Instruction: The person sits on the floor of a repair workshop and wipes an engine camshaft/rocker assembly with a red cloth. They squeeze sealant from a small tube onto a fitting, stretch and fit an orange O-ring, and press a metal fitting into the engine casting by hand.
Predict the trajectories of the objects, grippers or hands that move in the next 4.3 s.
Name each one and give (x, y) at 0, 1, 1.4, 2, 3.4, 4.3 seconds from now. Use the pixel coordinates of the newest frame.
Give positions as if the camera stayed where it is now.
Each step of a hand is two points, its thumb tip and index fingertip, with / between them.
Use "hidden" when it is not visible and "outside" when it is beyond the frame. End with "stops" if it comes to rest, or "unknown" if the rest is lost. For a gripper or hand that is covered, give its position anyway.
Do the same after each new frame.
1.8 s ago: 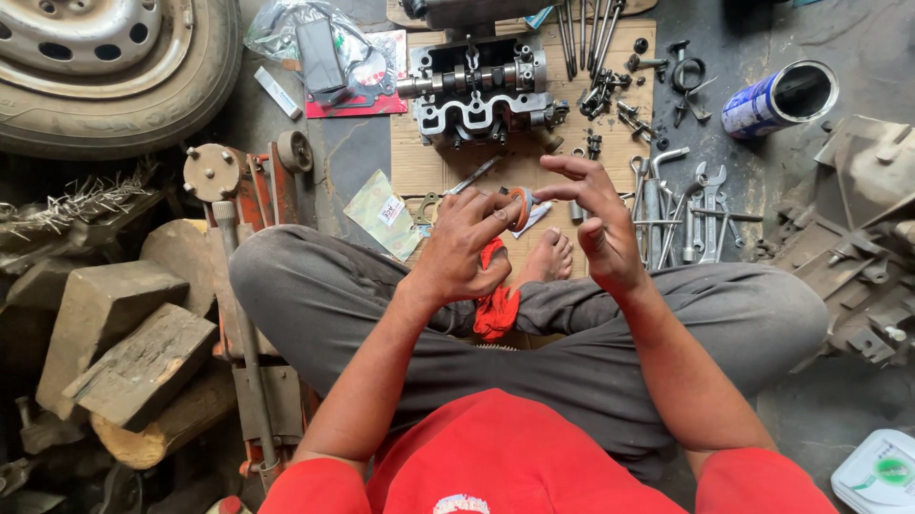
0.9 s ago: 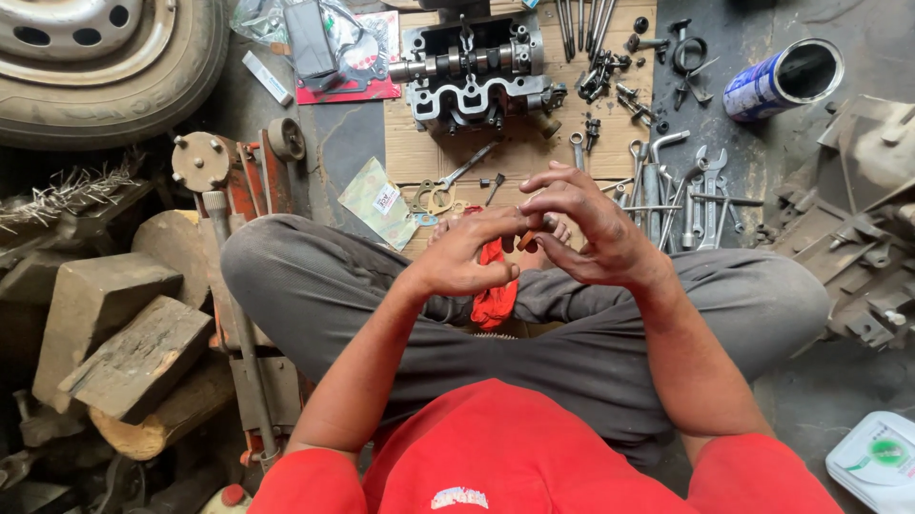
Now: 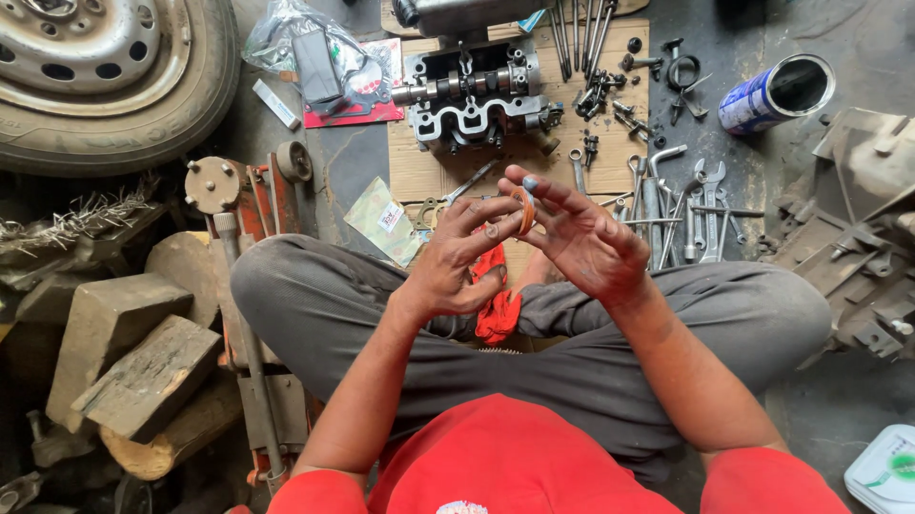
right hand: (608, 226)/(532, 180) (614, 224)/(546, 191) (590, 245)/(538, 208) (562, 255)/(527, 210) (589, 241)/(525, 176) (590, 241)/(543, 186)

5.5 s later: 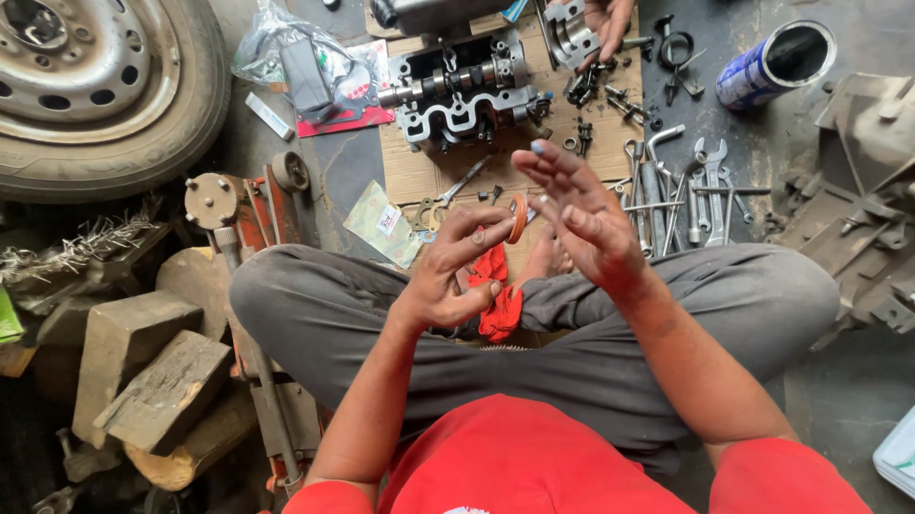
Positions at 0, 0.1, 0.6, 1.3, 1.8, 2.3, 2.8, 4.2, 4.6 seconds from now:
right hand: (573, 215)/(541, 146) (574, 225)/(525, 159) (567, 243)/(519, 186) (578, 272)/(531, 220) (569, 288)/(524, 224) (546, 301)/(523, 232) (556, 284)/(524, 221) (576, 222)/(550, 149) (548, 262)/(512, 177)

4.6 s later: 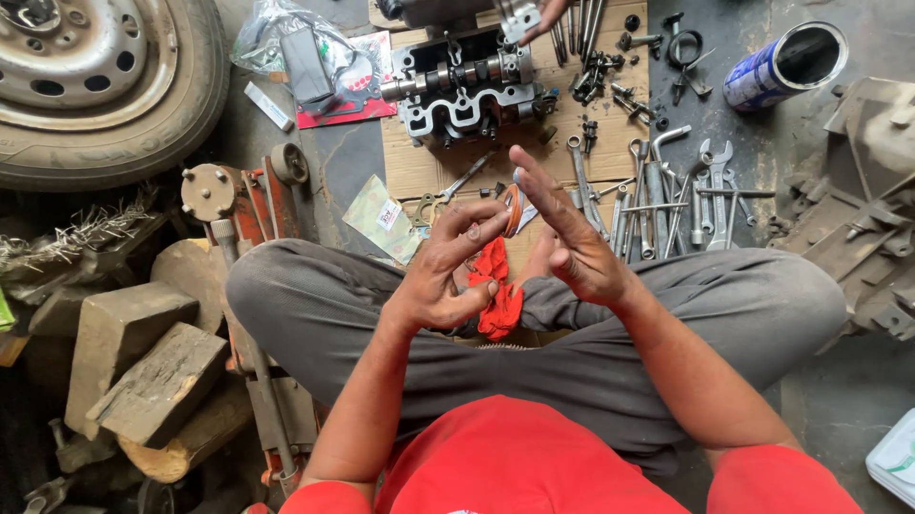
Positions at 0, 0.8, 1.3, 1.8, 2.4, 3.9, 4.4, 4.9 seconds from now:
left hand: (488, 289)/(507, 214) (482, 287)/(503, 214) (483, 286)/(502, 216) (481, 284)/(505, 212) (489, 288)/(507, 214) (479, 294)/(504, 216) (476, 288)/(498, 210) (462, 274)/(499, 204)
right hand: (555, 261)/(519, 173) (570, 251)/(525, 198) (588, 249)/(518, 180) (524, 302)/(507, 228) (532, 274)/(520, 198) (529, 271)/(512, 178) (566, 254)/(515, 178) (609, 217)/(520, 178)

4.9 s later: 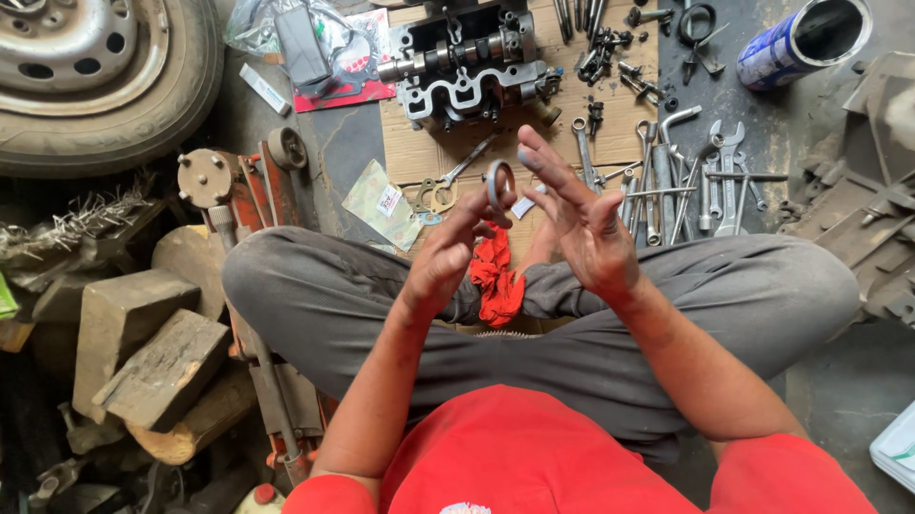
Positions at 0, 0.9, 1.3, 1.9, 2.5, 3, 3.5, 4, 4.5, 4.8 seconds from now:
orange O-ring seal: (500, 187) (353, 159) (350, 162) (350, 105) (377, 77) (384, 72) (384, 76) (389, 75) (385, 78) (393, 79)
left hand: (464, 257)/(501, 184) (323, 174)/(358, 151) (316, 178)/(353, 155) (324, 91)/(356, 104) (365, 65)/(385, 86) (374, 58)/(387, 89) (371, 63)/(392, 86) (379, 67)/(393, 74) (364, 66)/(394, 72) (366, 60)/(394, 76)
right hand: (619, 195)/(525, 155) (499, 282)/(494, 271) (492, 272)/(486, 261) (474, 246)/(473, 222) (469, 237)/(472, 217) (469, 231)/(472, 215) (469, 232)/(473, 214) (537, 112)/(539, 116) (559, 37)/(573, 34) (542, 51)/(565, 37)

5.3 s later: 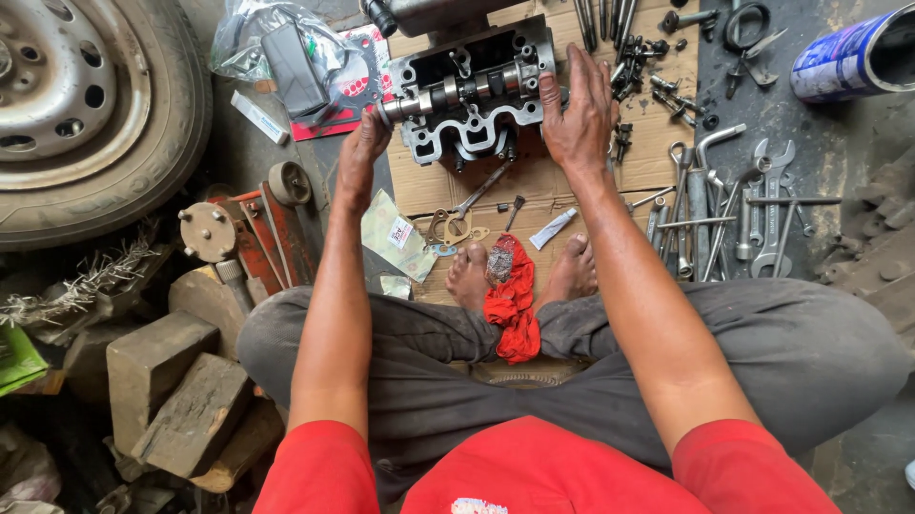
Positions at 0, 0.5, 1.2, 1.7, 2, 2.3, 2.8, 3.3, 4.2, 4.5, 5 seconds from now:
left hand: (365, 118)/(390, 109) (363, 115)/(388, 104) (361, 106)/(383, 105) (361, 107)/(380, 108) (370, 117)/(382, 110) (384, 125)/(383, 108) (391, 129)/(386, 108) (389, 128)/(386, 110) (394, 134)/(384, 113) stops
right hand: (545, 83)/(573, 49) (542, 87)/(572, 53) (540, 92)/(568, 58) (539, 93)/(570, 58) (539, 95)/(570, 59) (543, 95)/(572, 58) (592, 78)/(581, 59) (581, 78)/(574, 56) (578, 82)/(577, 57) stops

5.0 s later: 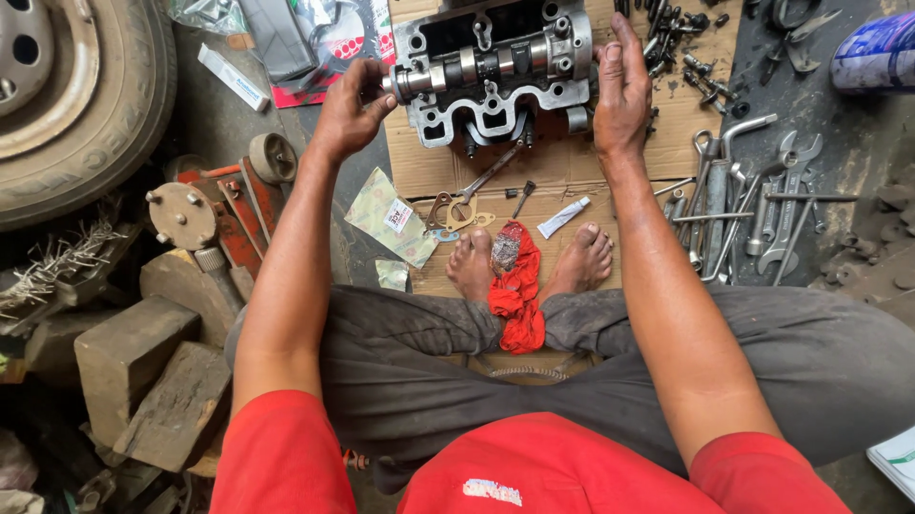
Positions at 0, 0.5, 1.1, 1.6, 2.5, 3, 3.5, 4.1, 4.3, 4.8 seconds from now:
red cloth: (516, 287) (516, 287) (516, 287) (516, 287) (516, 287) (516, 287) (516, 287) (492, 293) (487, 293) (492, 284)
left hand: (395, 101)/(382, 77) (397, 99)/(383, 70) (406, 98)/(395, 72) (404, 89)/(390, 79) (407, 90)/(389, 66) (403, 95)/(385, 70) (349, 88)/(352, 87) (437, 223)/(431, 217) (379, 167)/(388, 171) (303, 92)/(366, 78)
right hand: (613, 54)/(618, 18) (612, 49)/(615, 14) (611, 48)/(619, 15) (612, 55)/(623, 14) (622, 47)/(626, 10) (616, 43)/(624, 2) (663, 90)/(680, 52) (494, 334)/(494, 317) (487, 324)/(487, 306) (486, 306)/(497, 289)

